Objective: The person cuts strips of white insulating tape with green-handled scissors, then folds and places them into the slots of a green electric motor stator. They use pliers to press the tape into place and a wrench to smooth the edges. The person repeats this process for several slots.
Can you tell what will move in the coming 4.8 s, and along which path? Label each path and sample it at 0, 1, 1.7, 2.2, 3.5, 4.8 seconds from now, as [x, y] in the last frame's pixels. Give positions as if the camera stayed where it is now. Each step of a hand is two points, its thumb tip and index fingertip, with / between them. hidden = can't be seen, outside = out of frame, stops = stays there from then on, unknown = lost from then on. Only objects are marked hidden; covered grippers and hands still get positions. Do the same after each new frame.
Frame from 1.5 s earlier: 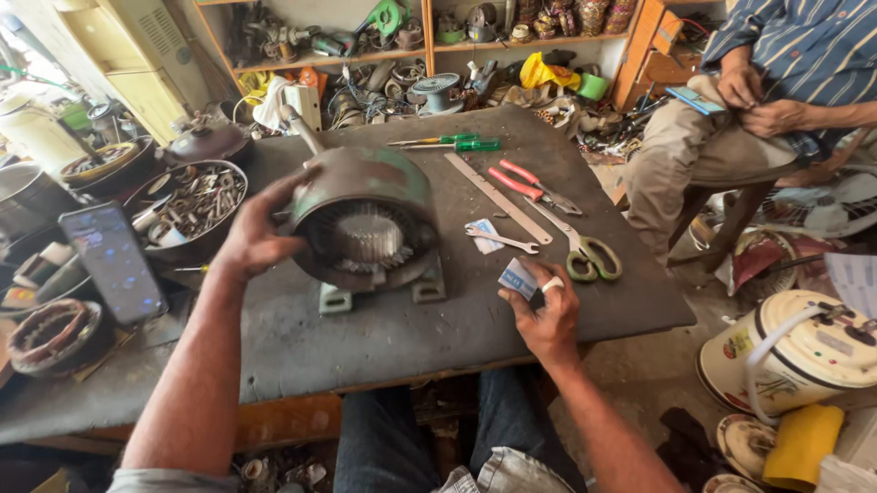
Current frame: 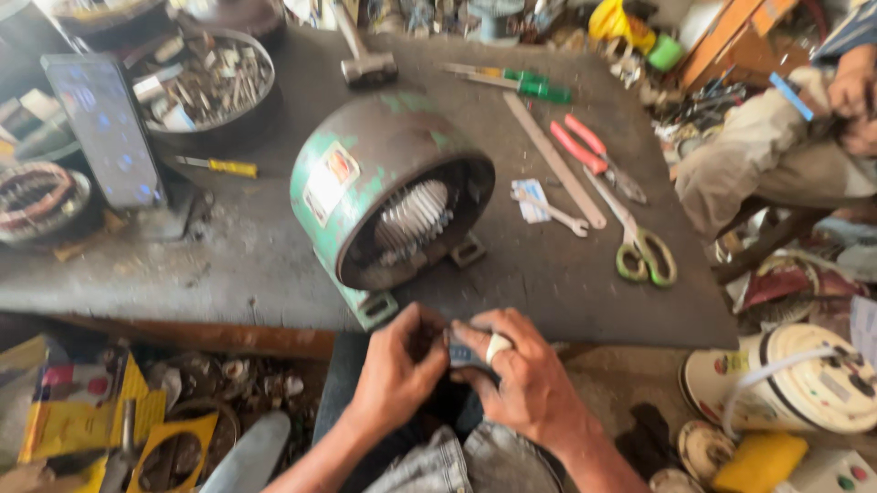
green electric motor stator: [391, 194] [391, 194] [391, 194] [391, 194] [493, 113] [504, 103]
folded white and blue insulating strip: [463, 353] [465, 369] [472, 351] [440, 346] [512, 209] [516, 210]
left hand: [445, 338]/[443, 337] [441, 365]/[434, 360] [448, 343]/[448, 343] [424, 342]/[425, 342] [537, 113]/[524, 58] [543, 116]/[528, 58]
right hand: [465, 376]/[456, 325] [488, 353]/[479, 354] [479, 380]/[479, 327] [454, 370]/[439, 324] [503, 211]/[511, 199] [499, 224]/[518, 194]

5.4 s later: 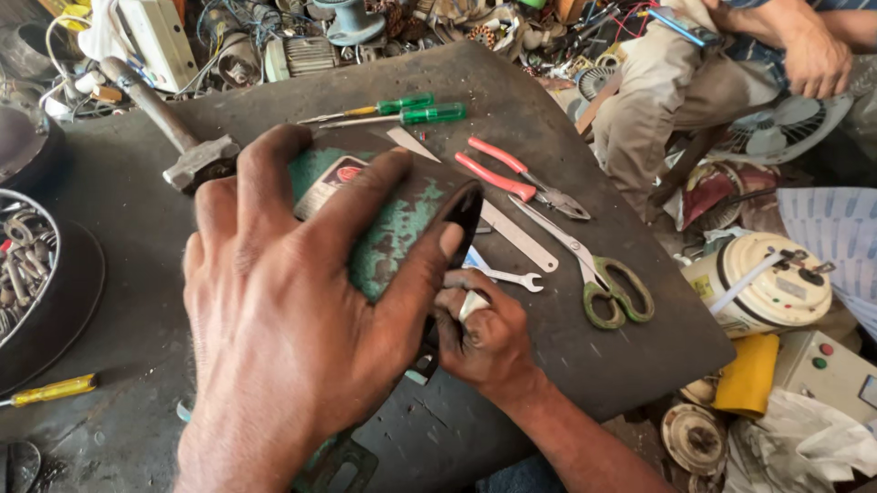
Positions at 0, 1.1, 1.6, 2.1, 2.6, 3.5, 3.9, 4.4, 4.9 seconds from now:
green electric motor stator: [391, 226] [390, 232] [388, 228] [388, 233] [369, 263] [337, 254] [438, 307] [422, 281] [404, 284]
red-handled pliers: [525, 181] [525, 181] [525, 181] [525, 181] [525, 181] [525, 181] [525, 181] [505, 171] [503, 188]
left hand: [437, 241]/[390, 168] [446, 244]/[394, 167] [447, 244]/[397, 164] [444, 243]/[392, 164] [287, 150]/[297, 140] [374, 185]/[249, 134] [519, 274]/[470, 198] [510, 259]/[432, 152] [444, 317]/[374, 175]
right hand: [439, 307]/[436, 302] [441, 312]/[438, 295] [435, 298]/[439, 290] [429, 321]/[449, 284] [392, 378]/[412, 309] [396, 366]/[399, 329] [516, 329]/[526, 319] [534, 188]/[539, 161] [524, 206]/[534, 190]

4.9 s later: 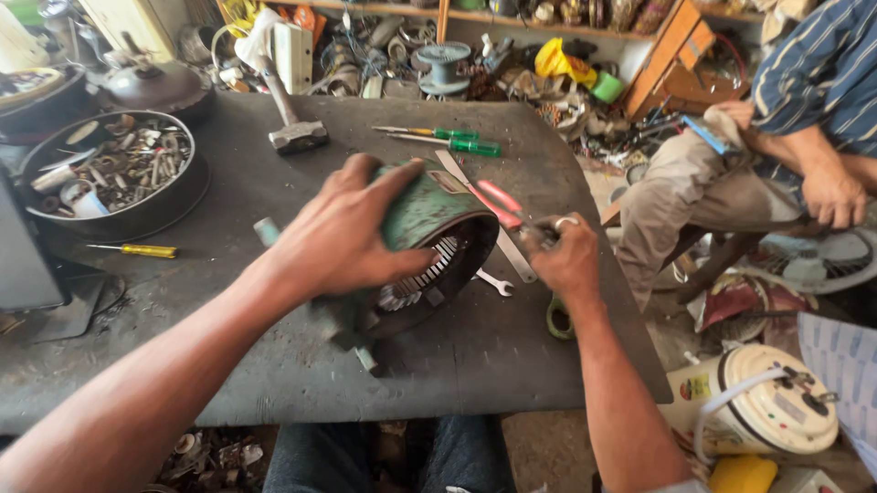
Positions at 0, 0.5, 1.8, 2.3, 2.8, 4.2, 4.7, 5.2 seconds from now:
green electric motor stator: [408, 246] [391, 239] [359, 281] [365, 281] [367, 280] [376, 262] [353, 244] [314, 204]
red-handled pliers: [513, 215] [464, 296] [447, 284] stops
left hand: [426, 262]/[409, 157] [390, 281]/[369, 159] [330, 284]/[350, 254] [330, 283]/[343, 259] [334, 284]/[340, 265] [311, 234]/[300, 245] [257, 244]/[253, 267] [178, 193]/[191, 206]
right hand: [525, 233]/[538, 224] [456, 318]/[474, 281] [386, 379]/[395, 342] [383, 385]/[394, 350] [388, 376]/[404, 332] [432, 342]/[444, 310] [469, 263]/[497, 217] [411, 199]/[427, 160]

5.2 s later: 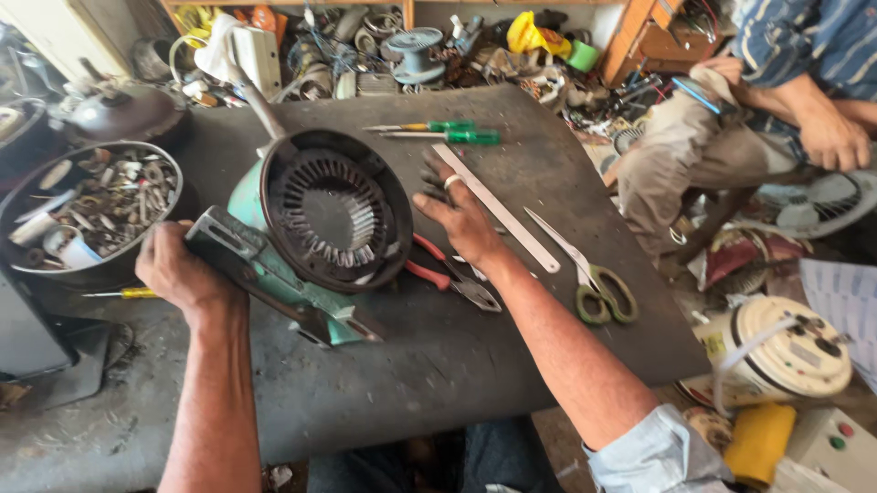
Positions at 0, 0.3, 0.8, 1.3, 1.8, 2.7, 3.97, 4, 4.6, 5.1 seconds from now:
green electric motor stator: [318, 219] [353, 240] [367, 250] [388, 255] [358, 249] [349, 257] stops
red-handled pliers: [452, 274] [452, 274] [452, 274] [470, 281] [565, 353] [589, 338] [402, 399] [399, 399] [400, 380] [409, 366]
left hand: [173, 227]/[189, 239] [234, 208]/[240, 230] [250, 210]/[247, 226] [286, 232]/[277, 239] [240, 225]/[248, 244] [350, 339]/[298, 299] [355, 263]/[321, 166] [353, 276]/[325, 163] [395, 278]/[308, 199] [383, 269]/[308, 205]
right hand: [418, 201]/[428, 157] [440, 181]/[435, 148] [465, 274]/[481, 247] [471, 292]/[481, 269] [583, 342]/[601, 308] [536, 369]/[550, 321] [426, 427]/[416, 412] [419, 425]/[409, 416] [427, 386]/[411, 388] [427, 380]/[424, 373]

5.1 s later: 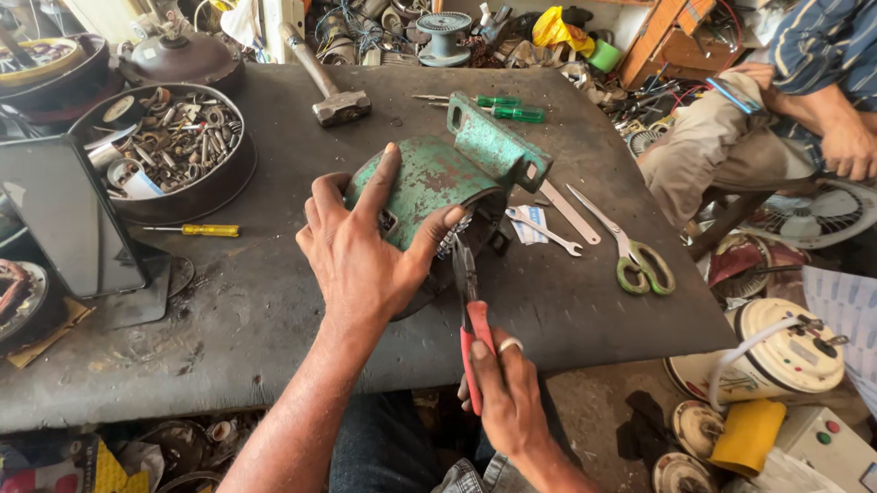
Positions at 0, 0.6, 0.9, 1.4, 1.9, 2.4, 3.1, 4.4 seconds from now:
red-handled pliers: [473, 315] [468, 320] [455, 321] [440, 338] [434, 340] [414, 356] [411, 364] [442, 323]
left hand: [460, 219]/[391, 154] [436, 206]/[391, 151] [421, 202]/[386, 153] [418, 200]/[388, 153] [414, 200]/[384, 152] stops
right hand: [477, 335]/[468, 332] [469, 338]/[460, 339] [466, 333]/[459, 340] [449, 350]/[434, 356] [442, 349]/[429, 364] [435, 362]/[408, 389] [425, 369]/[403, 399] [440, 327]/[433, 346]

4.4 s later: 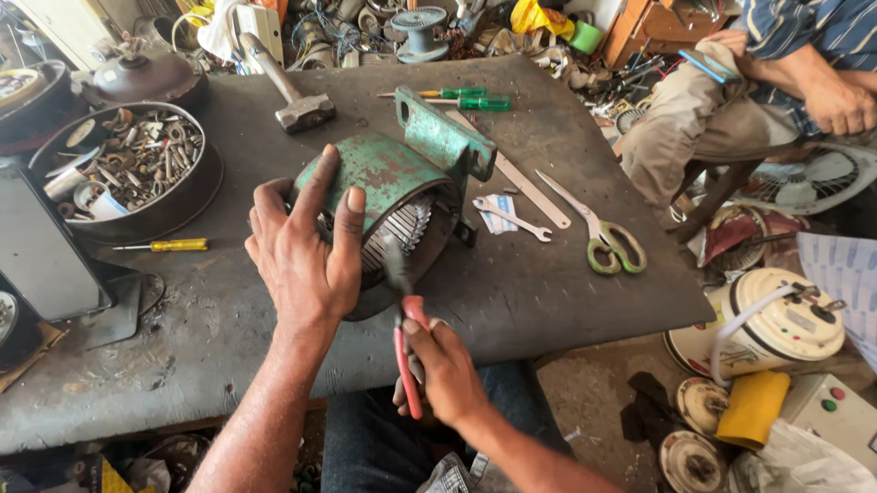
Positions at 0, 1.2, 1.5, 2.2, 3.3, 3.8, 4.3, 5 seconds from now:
green electric motor stator: [381, 203] [397, 206] [394, 203] [368, 216] [348, 203] [347, 204] [335, 205] [326, 208]
red-handled pliers: [407, 318] [503, 273] [576, 189] [572, 184] [552, 164] [439, 189] [444, 173] [444, 173]
left hand: [357, 194]/[328, 152] [364, 193]/[331, 150] [362, 193]/[332, 153] [261, 181]/[250, 194] [282, 219]/[272, 221] [283, 211]/[283, 233] [259, 204]/[271, 225] [510, 249]/[499, 217]
right hand: [411, 321]/[408, 341] [523, 296]/[528, 297] [582, 203]/[608, 201] [440, 102]/[433, 108] [561, 184]/[570, 161] [457, 194]/[440, 180] [506, 176]/[501, 163] [522, 215]/[520, 196]

